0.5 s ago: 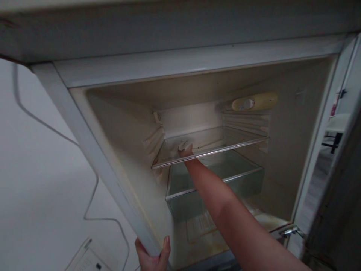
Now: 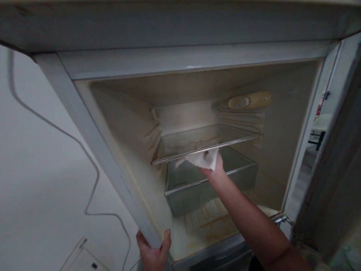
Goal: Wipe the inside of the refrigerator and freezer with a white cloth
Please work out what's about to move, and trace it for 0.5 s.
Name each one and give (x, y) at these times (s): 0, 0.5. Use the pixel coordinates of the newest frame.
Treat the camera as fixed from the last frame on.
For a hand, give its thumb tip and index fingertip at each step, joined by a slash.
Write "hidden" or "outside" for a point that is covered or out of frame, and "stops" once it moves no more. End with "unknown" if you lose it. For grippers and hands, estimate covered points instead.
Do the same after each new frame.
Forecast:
white cloth: (203, 158) (230, 157)
right hand: (214, 144)/(208, 142) (235, 142)/(227, 136)

